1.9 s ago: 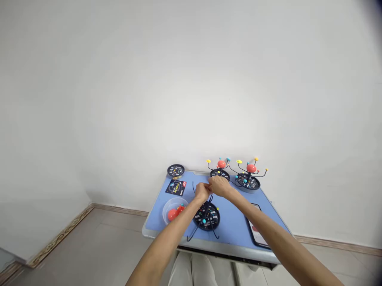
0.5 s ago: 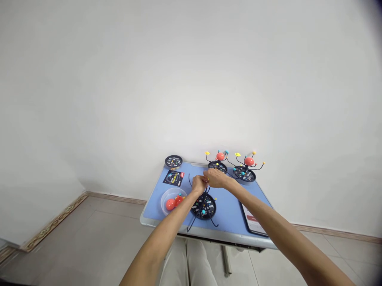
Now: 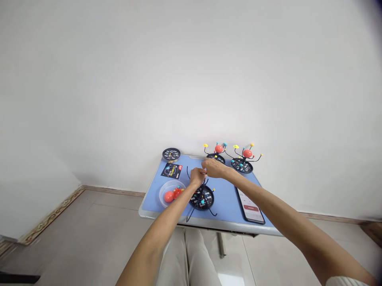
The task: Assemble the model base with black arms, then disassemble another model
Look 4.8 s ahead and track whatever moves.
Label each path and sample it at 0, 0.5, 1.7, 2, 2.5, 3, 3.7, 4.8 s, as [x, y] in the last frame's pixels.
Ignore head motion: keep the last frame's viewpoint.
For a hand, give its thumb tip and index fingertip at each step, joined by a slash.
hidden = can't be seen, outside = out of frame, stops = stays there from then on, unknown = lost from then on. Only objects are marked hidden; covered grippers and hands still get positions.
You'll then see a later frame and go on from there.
yellow ringed planet: hidden [200, 157] [171, 189] stops
left hand: [206, 176]/[209, 177] [208, 176]/[208, 169] [166, 210]/[166, 206] [168, 211]/[168, 201] [165, 209]/[165, 203] [203, 198]/[205, 193] [208, 193]/[211, 191] [208, 193]/[213, 196]
right hand: [208, 172]/[205, 170] [199, 158]/[197, 158] [178, 195]/[178, 194] [228, 202]/[222, 201] [222, 214]/[219, 215] [216, 186]/[214, 189] [213, 186]/[213, 189] [213, 194]/[208, 192]

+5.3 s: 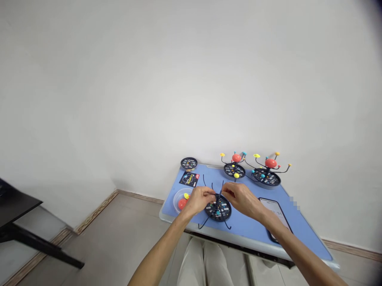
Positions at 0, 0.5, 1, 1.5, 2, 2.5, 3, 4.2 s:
left hand: [214, 198]/[217, 195] [172, 202]/[175, 203] [184, 207]/[187, 208] [214, 214]/[217, 214] [213, 212]/[215, 218] [215, 211]/[216, 216] [211, 208]/[209, 208] [173, 211]/[174, 213]
right hand: [225, 191]/[224, 198] [189, 192]/[186, 194] [216, 189]/[218, 198] [218, 210]/[214, 212] [214, 206]/[215, 206] [214, 213]/[212, 205] [205, 192]/[204, 193] [185, 192]/[184, 192]

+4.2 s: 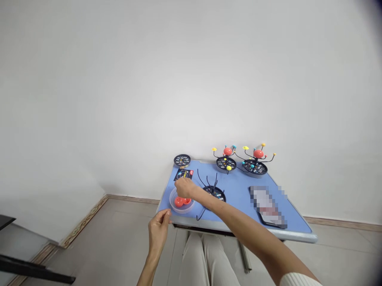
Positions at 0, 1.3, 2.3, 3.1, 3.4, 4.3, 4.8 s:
dark plastic arm connector: hidden hidden hidden [210, 188] [201, 191] [209, 262] [190, 252]
left hand: [170, 210]/[170, 211] [192, 197]/[197, 197] [213, 193]/[215, 191] [212, 191]/[212, 183] [203, 193]/[208, 190] [206, 269]/[209, 264] unknown
right hand: [180, 189]/[179, 189] [225, 188]/[224, 189] [214, 187]/[214, 190] [214, 179]/[215, 185] [201, 188]/[207, 199] [215, 257]/[211, 260] unknown

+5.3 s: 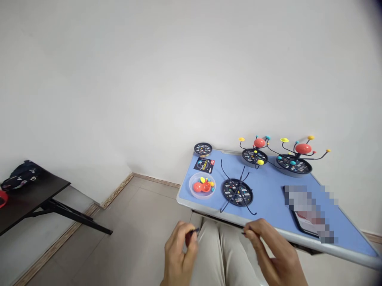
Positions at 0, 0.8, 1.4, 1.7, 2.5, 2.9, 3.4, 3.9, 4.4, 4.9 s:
dark plastic arm connector: [196, 230] [192, 180] hidden hidden hidden hidden hidden hidden hidden hidden
dark plastic arm connector: hidden hidden hidden [239, 182] [239, 180] [241, 185] [232, 219] [238, 236] [240, 252] outside
short black arm rod: hidden hidden hidden hidden hidden hidden [225, 211] [250, 233] [254, 247] [258, 243]
left hand: [191, 235]/[195, 235] [192, 179]/[193, 178] [228, 184]/[233, 185] [235, 185]/[238, 183] [234, 186]/[238, 184] [240, 187]/[243, 187] [232, 223]/[239, 223] [233, 239]/[238, 234] [241, 261]/[243, 251] outside

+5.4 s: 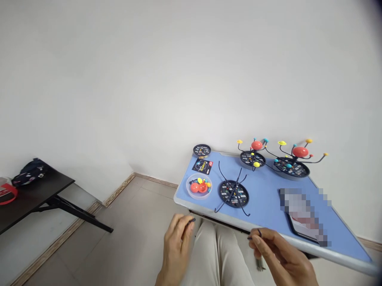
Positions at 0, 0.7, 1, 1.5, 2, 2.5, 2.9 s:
left hand: [190, 224]/[196, 221] [195, 192]/[200, 190] [196, 189]/[199, 188] [208, 196]/[208, 202] [228, 184]/[234, 186] [231, 188]/[235, 186] [234, 182]/[235, 177]
right hand: [254, 239]/[253, 241] [201, 179]/[200, 178] [204, 174]/[204, 175] [248, 180]/[247, 188] [243, 186]/[235, 181] [242, 183]/[235, 185] [245, 181]/[237, 182]

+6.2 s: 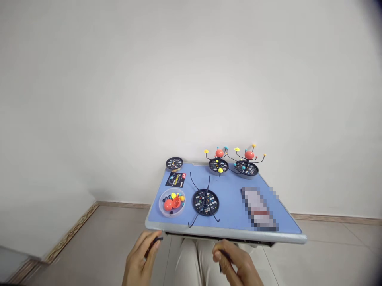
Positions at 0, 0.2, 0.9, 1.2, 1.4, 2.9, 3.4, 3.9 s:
dark plastic arm connector: [159, 238] [166, 215] hidden hidden hidden hidden hidden hidden
left hand: [160, 242]/[162, 235] [166, 216]/[170, 211] [168, 207]/[173, 205] [181, 208]/[185, 212] [189, 204]/[193, 209] [201, 199]/[206, 196] stops

